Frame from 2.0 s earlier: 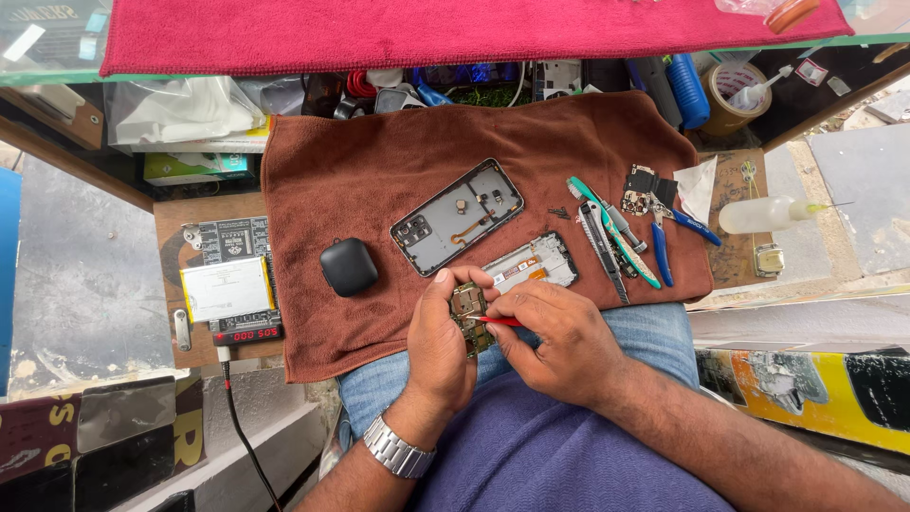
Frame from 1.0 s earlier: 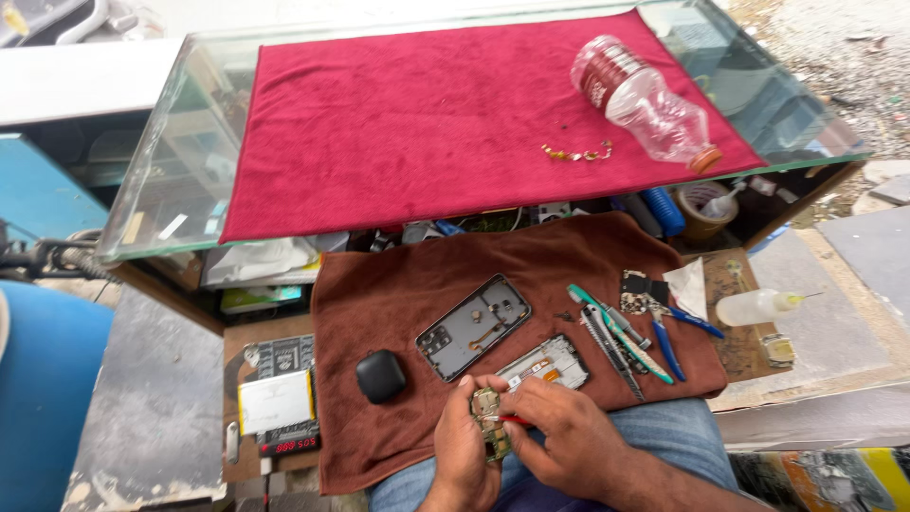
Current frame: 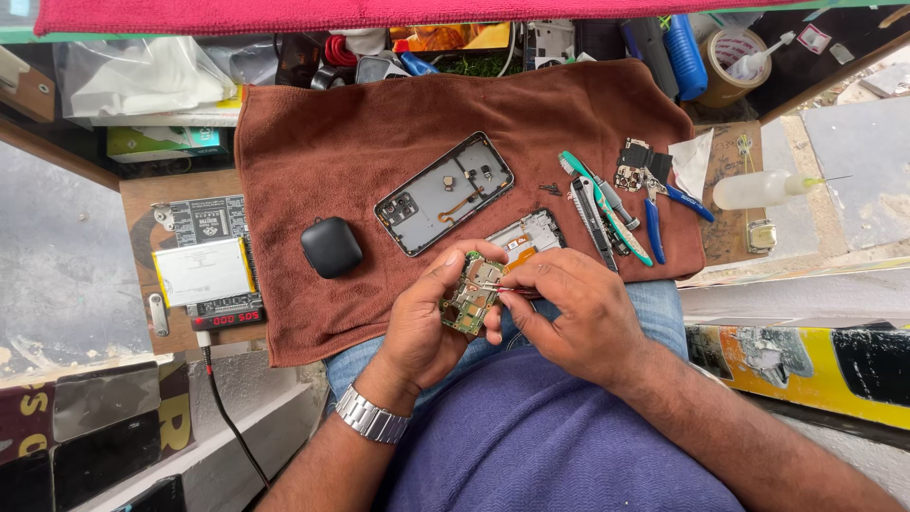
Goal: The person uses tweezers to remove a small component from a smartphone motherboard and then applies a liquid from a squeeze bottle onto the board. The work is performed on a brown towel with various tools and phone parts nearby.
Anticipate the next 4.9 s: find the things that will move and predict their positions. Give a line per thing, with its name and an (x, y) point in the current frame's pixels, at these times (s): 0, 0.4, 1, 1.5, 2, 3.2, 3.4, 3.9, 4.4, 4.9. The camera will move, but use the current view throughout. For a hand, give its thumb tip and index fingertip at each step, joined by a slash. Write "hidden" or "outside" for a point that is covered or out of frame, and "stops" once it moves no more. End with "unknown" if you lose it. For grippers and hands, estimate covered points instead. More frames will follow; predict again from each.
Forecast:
green smartphone motherboard: (471, 293) (471, 297) (473, 291) (467, 299) (470, 298) (487, 316) (487, 316) (483, 305) (475, 298) (469, 295)
red tweezers: (518, 290) (506, 294) (509, 295) (512, 295) hidden (512, 319) (511, 325) (550, 308) (554, 297) hidden
left hand: (452, 250)/(496, 254) (430, 244)/(498, 261) (455, 275)/(490, 236) (443, 255)/(503, 252) (450, 256)/(509, 258) (465, 272)/(503, 267) (468, 270)/(500, 266) (437, 250)/(486, 253) (421, 243)/(476, 250) (417, 245)/(485, 255)
right hand: (506, 299)/(508, 282) (500, 303)/(500, 287) (506, 296)/(502, 280) (502, 304)/(503, 286) (504, 299)/(504, 281) (499, 319)/(503, 302) (501, 325)/(505, 304) (513, 293)/(516, 282) (521, 280)/(534, 277) (502, 296)/(496, 279)

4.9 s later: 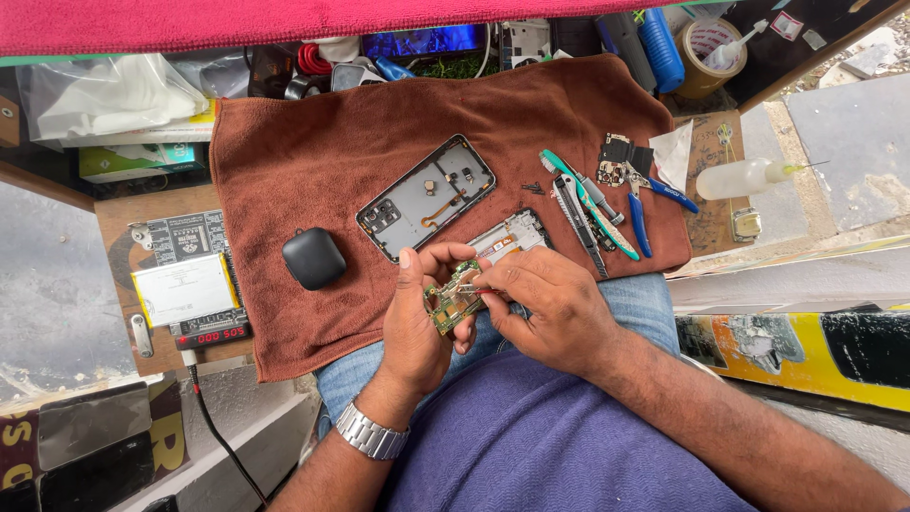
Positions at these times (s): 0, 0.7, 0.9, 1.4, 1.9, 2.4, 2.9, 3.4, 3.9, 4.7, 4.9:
green smartphone motherboard: (455, 297) (455, 295) (463, 299) (457, 298) (474, 305) (479, 310) (471, 299) (470, 299) (456, 286) (464, 273) (465, 279)
red tweezers: hidden hidden hidden hidden (503, 322) (506, 326) (508, 321) (503, 319) (558, 216) (551, 221) (551, 221)
silver utility knife: (579, 226) (579, 226) (579, 226) (579, 226) (579, 226) (579, 226) (579, 226) (579, 226) (579, 226) (580, 206) (572, 214)
left hand: (399, 250)/(470, 255) (405, 251)/(469, 257) (417, 254)/(475, 259) (405, 250)/(469, 254) (452, 272)/(477, 259) (462, 282)/(473, 252) (443, 270)/(458, 243) (442, 270)/(456, 240) (432, 260)/(449, 231) (421, 253)/(460, 223) (419, 254)/(464, 226)
right hand: (488, 297)/(481, 280) (486, 296)/(478, 279) (490, 282)/(484, 269) (489, 295)/(481, 278) (484, 321)/(485, 295) (489, 321)/(492, 300) (484, 306)/(483, 293) (484, 308)/(486, 298) (552, 228)/(549, 216) (572, 233)/(588, 207) (574, 240)/(592, 205)

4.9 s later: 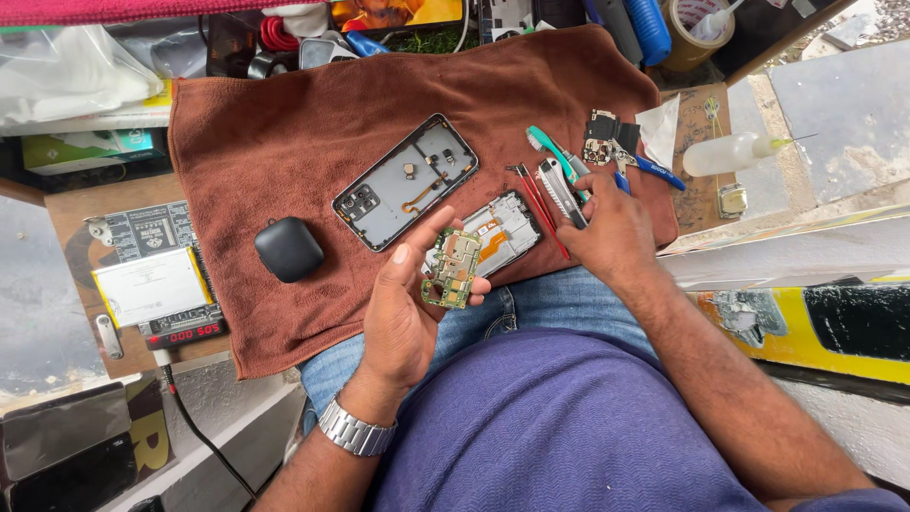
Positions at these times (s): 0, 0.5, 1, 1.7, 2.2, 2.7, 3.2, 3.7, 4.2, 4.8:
green smartphone motherboard: (452, 269) (478, 269) (470, 251) (486, 262) (487, 264) (488, 265) (488, 268) (493, 273) (492, 263) (481, 264)
silver utility knife: (566, 201) (660, 211) (601, 259) (531, 293) (527, 291) (524, 292) (524, 293) (531, 296) (531, 287) (524, 284)
left hand: (402, 245)/(449, 212) (455, 257)/(445, 238) (464, 279)/(465, 232) (484, 301)/(483, 250) (485, 295)/(487, 253) (472, 286)/(483, 253) (475, 287)/(484, 255) (480, 290)/(489, 260) (485, 288)/(489, 262) (471, 282)/(483, 266)
right hand: (564, 223)/(582, 186) (628, 190)/(628, 202) (593, 311)/(617, 249) (536, 307)/(518, 276) (536, 306)/(518, 273) (532, 306)/(517, 280) (535, 307)/(525, 278) (537, 310)/(524, 290) (536, 302)/(520, 271) (535, 299)/(518, 265)

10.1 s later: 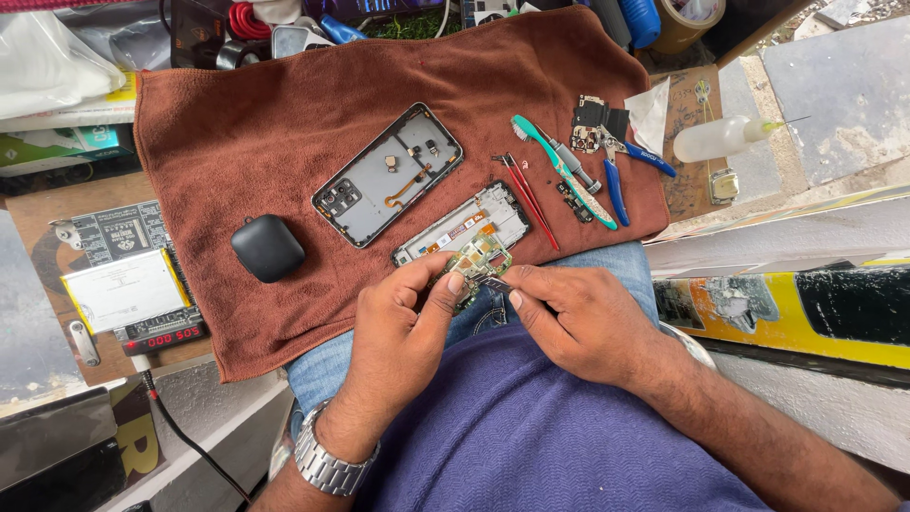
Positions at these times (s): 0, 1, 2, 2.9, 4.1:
green smartphone motherboard: (476, 266) (491, 271) (514, 280) (499, 276) (455, 250)
silver utility knife: (508, 287) (526, 297) (533, 305) (524, 312) (566, 251)
left hand: (459, 277)/(461, 260) (490, 304)/(489, 269) (498, 319)/(509, 276) (489, 308)/(493, 270) (434, 267)/(449, 246)
right hand: (517, 301)/(503, 280) (507, 300)/(508, 278) (518, 300)/(520, 284) (506, 307)/(513, 293) (578, 225)/(543, 223)

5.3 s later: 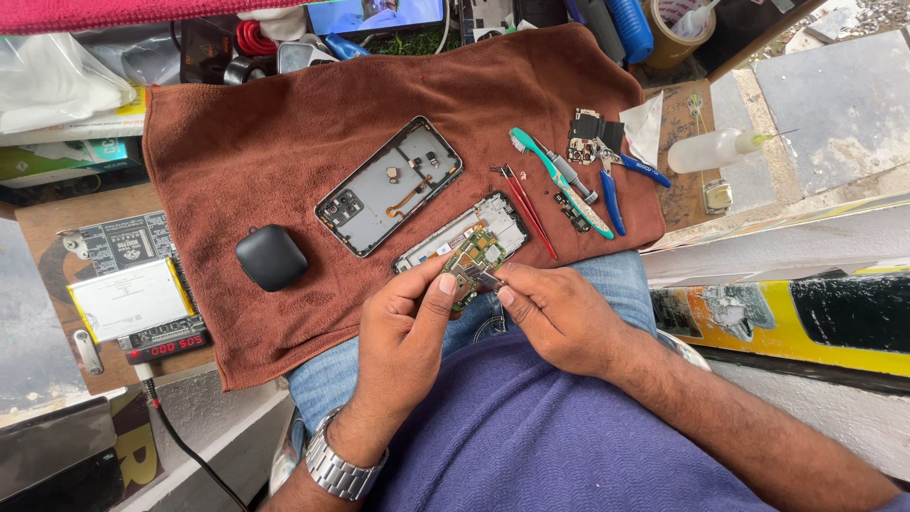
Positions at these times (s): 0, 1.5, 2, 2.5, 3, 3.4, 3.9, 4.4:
green smartphone motherboard: (471, 266) (475, 282) (453, 264) (427, 259) (418, 263) (437, 259) stops
silver utility knife: (496, 283) (529, 265) (496, 284) (517, 280) (510, 286) stops
left hand: (449, 280)/(462, 254) (455, 281)/(457, 246) (423, 262)/(428, 245) (412, 271)/(405, 237) (431, 268)/(400, 219) (447, 278)/(418, 222) (450, 277)/(418, 228) (447, 275)/(417, 239)
right hand: (501, 292)/(483, 281) (496, 287)/(497, 259) (493, 288)/(495, 290) (503, 287)/(493, 270) (498, 292)/(484, 263) stops

